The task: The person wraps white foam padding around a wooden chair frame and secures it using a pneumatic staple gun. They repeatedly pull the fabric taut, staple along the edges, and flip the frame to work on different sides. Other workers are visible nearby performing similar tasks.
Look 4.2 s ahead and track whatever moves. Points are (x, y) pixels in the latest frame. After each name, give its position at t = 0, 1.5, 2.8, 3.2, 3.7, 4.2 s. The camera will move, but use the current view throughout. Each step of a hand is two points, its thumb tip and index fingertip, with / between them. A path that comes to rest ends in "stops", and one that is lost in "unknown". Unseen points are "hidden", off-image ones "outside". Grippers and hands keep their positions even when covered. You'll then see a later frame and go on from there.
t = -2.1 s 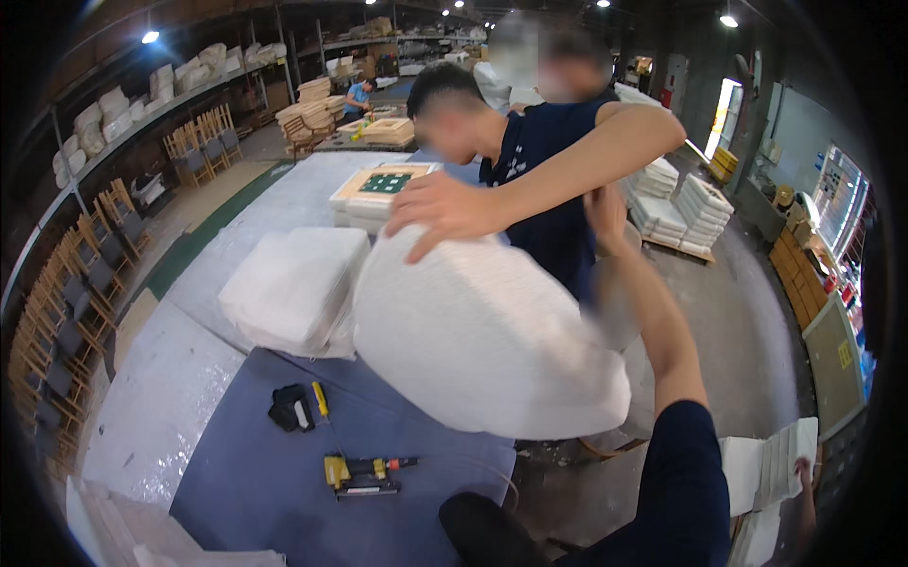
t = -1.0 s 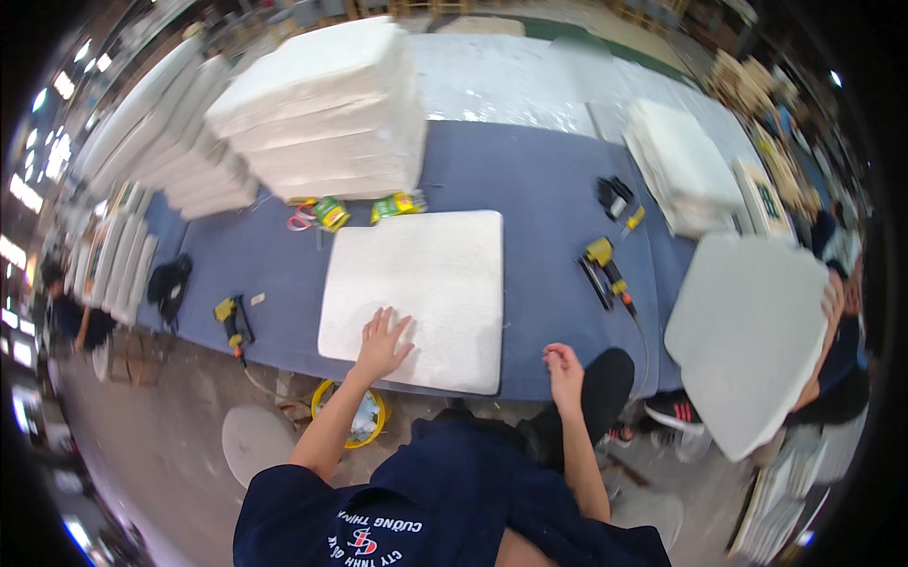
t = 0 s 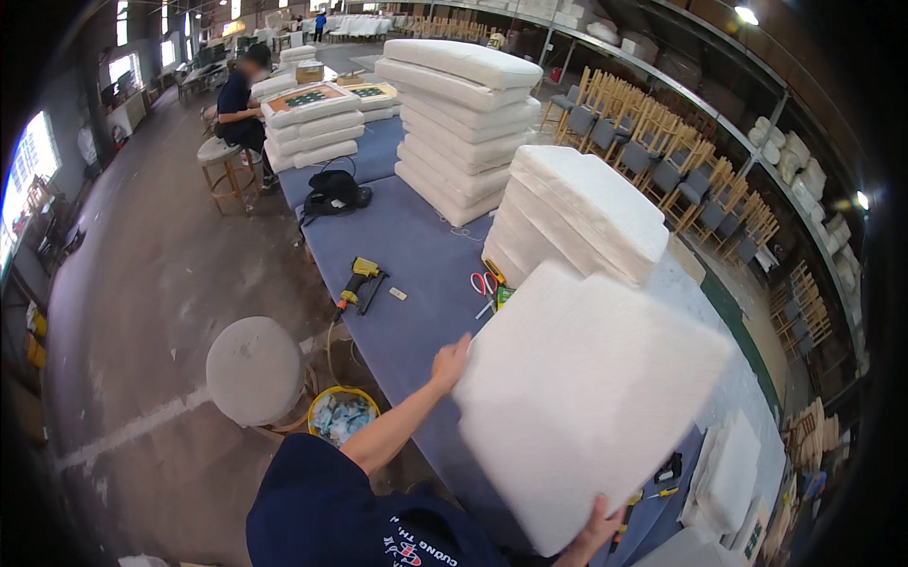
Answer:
white upholstered seat cushion: (589, 397) (714, 9) (480, 50) stops
white padded seat with wooden frame and green webbing: (589, 203) (589, 203) (589, 203) (589, 203) (618, 209) (636, 248)
left hand: (462, 333)/(473, 345) (437, 390)/(404, 349) (422, 390)/(391, 344) (426, 396)/(394, 350) (432, 391)/(400, 350) (433, 391)/(398, 349)
right hand: (603, 498)/(616, 486) (695, 25)/(731, 3) (630, 297)/(650, 266) (588, 251)/(599, 213) (625, 263)/(632, 218) (660, 345)/(696, 301)

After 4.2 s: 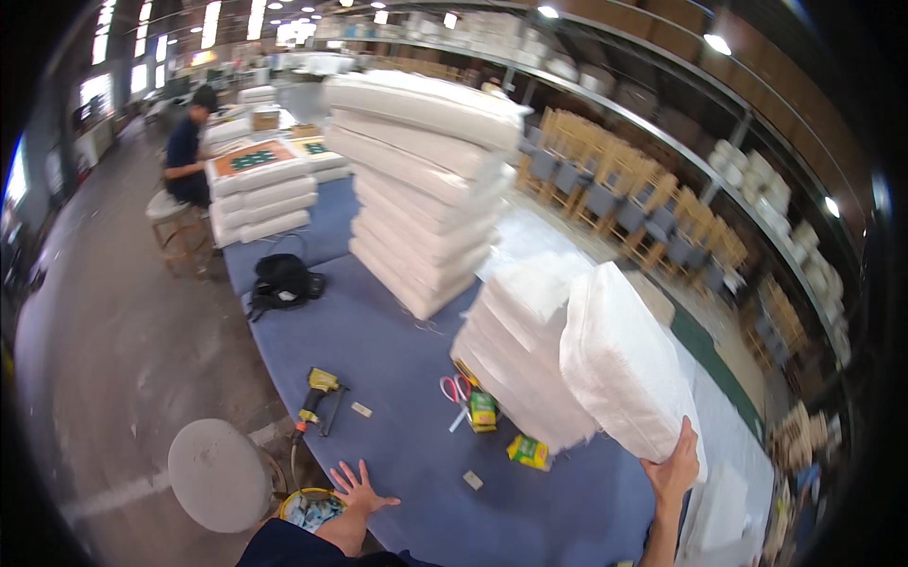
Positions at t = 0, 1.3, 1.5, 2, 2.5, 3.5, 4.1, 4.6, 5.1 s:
white padded seat with wooden frame and green webbing: (624, 361) outside (633, 562) (622, 560) (572, 535) (637, 552) outside outside outside
left hand: (401, 504)/(358, 462) outside outside/(663, 545) outside/(582, 560) outside/(499, 551) (591, 563)/(593, 548) outside/(603, 563) outside outside
right hand: (647, 459)/(689, 417) outside outside outside (678, 507)/(662, 500) outside outside outside outside

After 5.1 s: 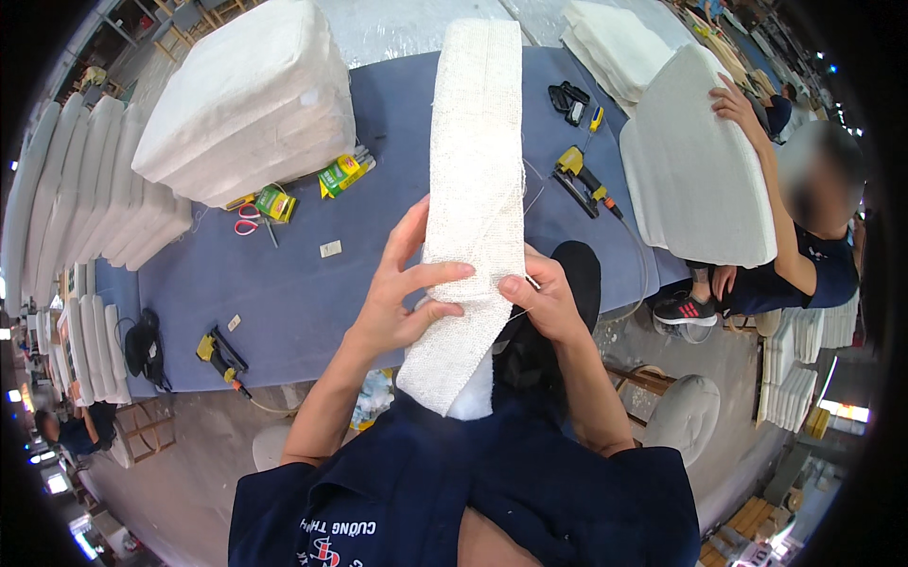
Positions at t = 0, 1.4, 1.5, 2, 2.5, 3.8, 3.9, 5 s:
white padded seat with wooden frame and green webbing: (472, 220) (441, 204) (437, 214) (425, 201) (437, 204) (429, 195) (427, 197) (474, 188)
yellow pneumatic staple gun: (577, 176) (577, 176) (577, 176) (577, 176) (577, 176) (512, 310) (513, 313) (596, 226)
left hand: (467, 302)/(468, 270) (436, 299)/(454, 266) (431, 298)/(444, 262) (389, 291)/(350, 237) (341, 278)/(300, 242) (409, 306)/(374, 232) (410, 307)/(376, 231) (395, 234)/(402, 160)
right hand: (499, 282)/(480, 266) (449, 285)/(438, 277) (444, 290)/(437, 283) (404, 296)/(407, 290) (530, 173)/(533, 167) (494, 345)/(471, 331) (496, 346)/(473, 332) (610, 276)/(616, 268)

